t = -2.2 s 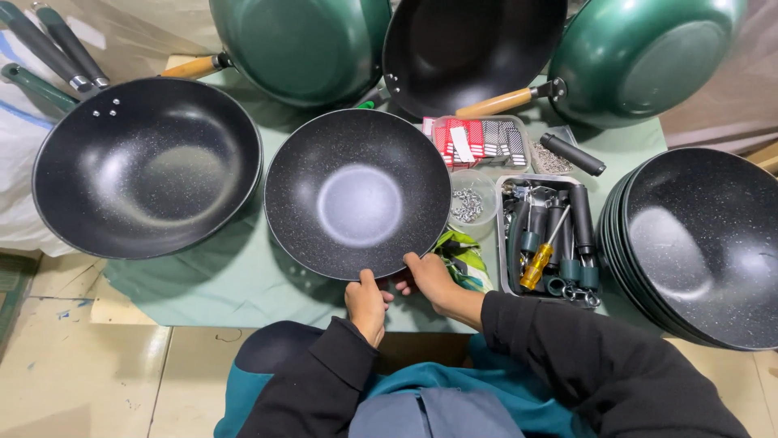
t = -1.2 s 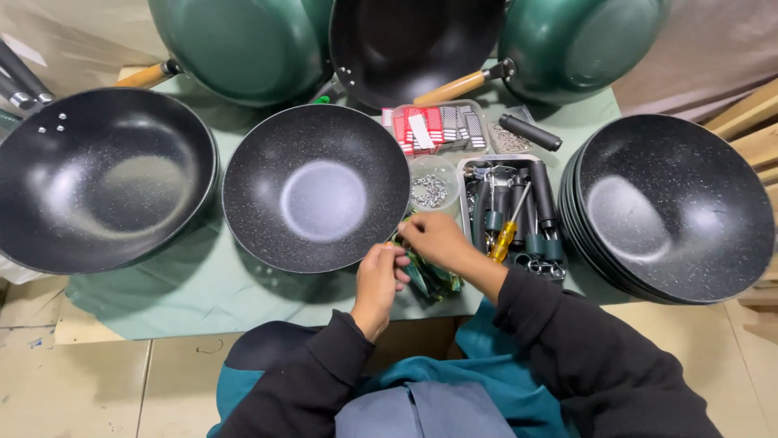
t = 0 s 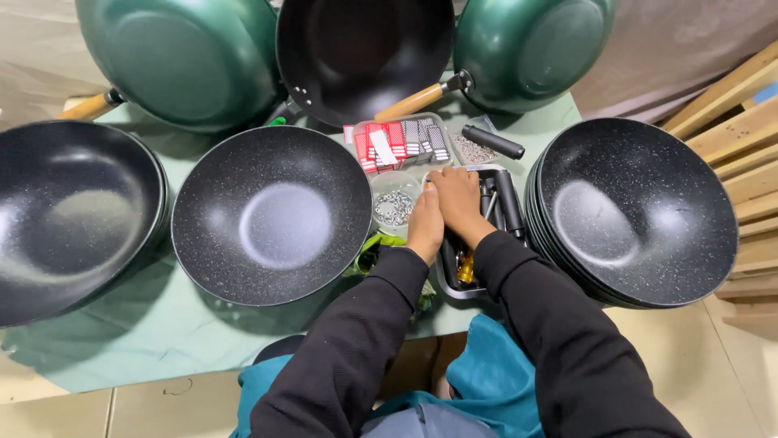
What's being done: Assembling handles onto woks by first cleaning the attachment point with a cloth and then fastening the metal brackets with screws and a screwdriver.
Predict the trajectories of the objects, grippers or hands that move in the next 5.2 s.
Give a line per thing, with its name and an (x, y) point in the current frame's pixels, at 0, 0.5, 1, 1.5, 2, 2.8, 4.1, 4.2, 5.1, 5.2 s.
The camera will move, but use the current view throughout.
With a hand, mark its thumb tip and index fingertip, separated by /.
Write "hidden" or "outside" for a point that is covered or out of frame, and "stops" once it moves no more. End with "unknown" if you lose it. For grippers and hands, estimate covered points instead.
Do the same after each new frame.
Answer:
shiny metal handle bracket: hidden (440, 182) (446, 173) (445, 184) (407, 172) (345, 183) (333, 191) stops
left hand: (433, 184)/(438, 192) (434, 182)/(436, 184) (431, 190)/(425, 185) (430, 203)/(421, 186) (392, 196)/(397, 171) (333, 193)/(346, 184) (327, 198)/(338, 192) (329, 199)/(339, 192) (332, 200)/(336, 206) (332, 200)/(335, 207)
right hand: (430, 188)/(434, 184) (445, 185)/(442, 170) (472, 161)/(463, 145) (469, 162)/(466, 145) (421, 160)/(422, 140) (327, 196)/(342, 167) (315, 204)/(324, 178) stops

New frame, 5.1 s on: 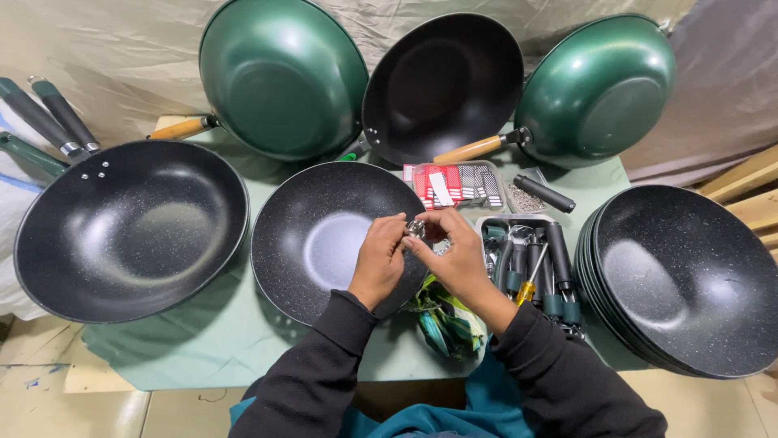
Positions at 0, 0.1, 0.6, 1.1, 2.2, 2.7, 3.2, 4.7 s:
left hand: (409, 236)/(411, 241) (408, 236)/(410, 242) (416, 233)/(430, 235) (410, 229)/(426, 240) (391, 232)/(408, 213) (400, 232)/(409, 225) (402, 229)/(405, 222) (410, 244)/(405, 229)
right hand: (405, 239)/(417, 218) (404, 239)/(417, 219) (417, 230)/(426, 212) (436, 213)/(432, 212) (416, 235)/(409, 214) (414, 226)/(413, 235) (418, 223)/(410, 237) (418, 228)/(417, 228)

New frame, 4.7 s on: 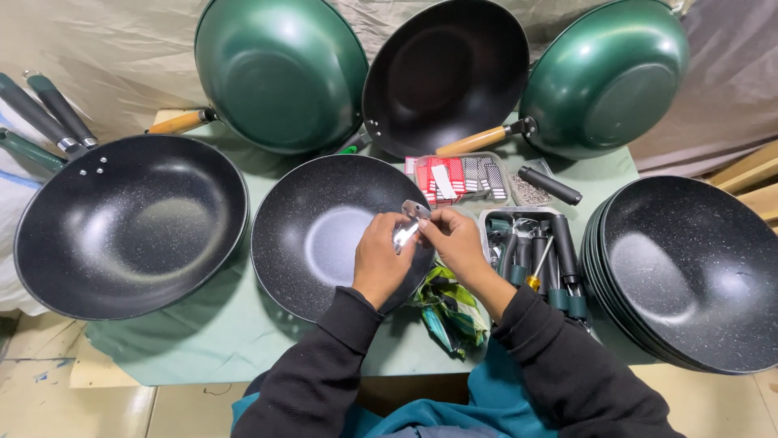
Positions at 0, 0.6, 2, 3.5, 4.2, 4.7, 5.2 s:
shiny metal handle bracket: (410, 224) (411, 218) (395, 220) (257, 216) (237, 246) (243, 272) (246, 300)
left hand: (412, 239)/(406, 223) (402, 222)/(410, 222) (393, 219)/(383, 192) (272, 217)/(263, 218) (243, 246)/(230, 249) (243, 267)/(239, 268) (240, 294)/(238, 290)
right hand: (420, 222)/(419, 222) (434, 210)/(424, 203) (415, 229)/(410, 226) (427, 280)/(423, 285) (422, 278)/(418, 283) (383, 318)/(389, 305) (382, 329)/(383, 315)

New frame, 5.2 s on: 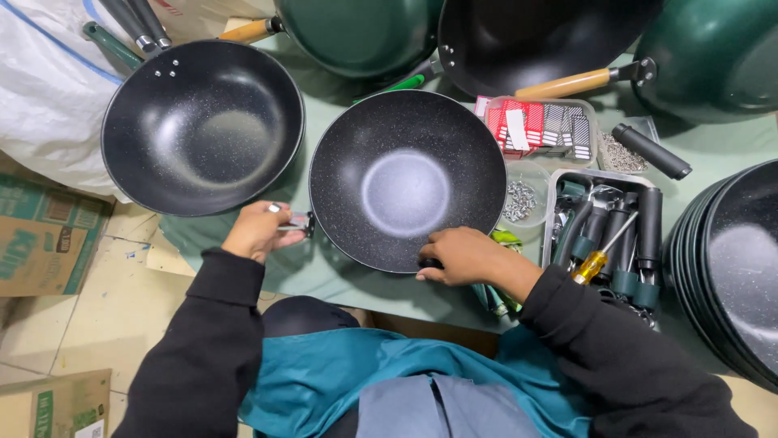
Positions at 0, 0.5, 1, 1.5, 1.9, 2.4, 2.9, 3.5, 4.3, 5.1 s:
shiny metal handle bracket: (294, 220) (301, 220) (300, 188) (299, 194) (298, 207) (293, 193) stops
left hand: (290, 213)/(288, 210) (307, 219)/(302, 213) (309, 195)/(308, 196) (309, 190)/(314, 197) (302, 206)/(300, 209) (307, 188)/(304, 188) (300, 190)/(297, 193) (304, 186)/(302, 189) stops
right hand: (420, 275)/(424, 261) (410, 277)/(415, 264) (388, 280)/(392, 266) (392, 282)/(394, 268) (392, 282)/(393, 267) (374, 287)/(369, 266) (392, 290)/(389, 272) stops

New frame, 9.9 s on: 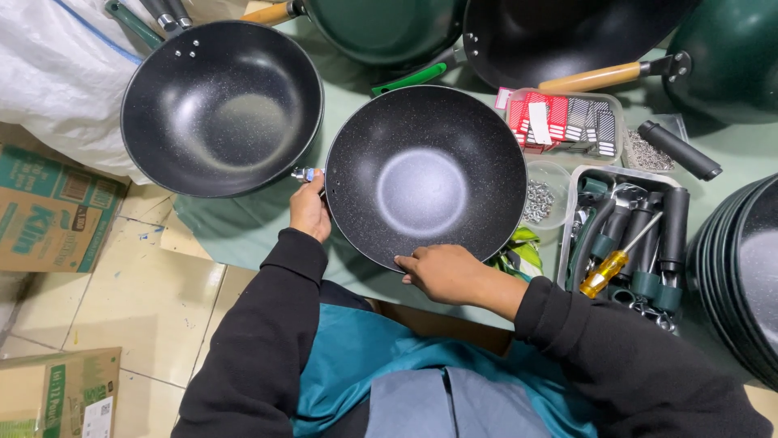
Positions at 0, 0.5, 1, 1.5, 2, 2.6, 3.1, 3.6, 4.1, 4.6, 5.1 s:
left hand: (319, 170)/(322, 174) (319, 171)/(322, 175) (325, 170)/(324, 176) (322, 173)/(324, 177) (319, 174)/(323, 177) (334, 183)/(325, 182) (322, 173)/(324, 177) (321, 171)/(327, 177) (331, 172)/(323, 179) stops
right hand: (404, 279)/(402, 260) (404, 279)/(401, 260) (405, 279)/(401, 260) (406, 279)/(402, 261) (406, 280)/(402, 262) (408, 281)/(403, 263) (408, 281)/(404, 263) (409, 281)/(405, 263) (415, 281)/(416, 260) (468, 235)/(464, 234) (556, 178)/(547, 174)

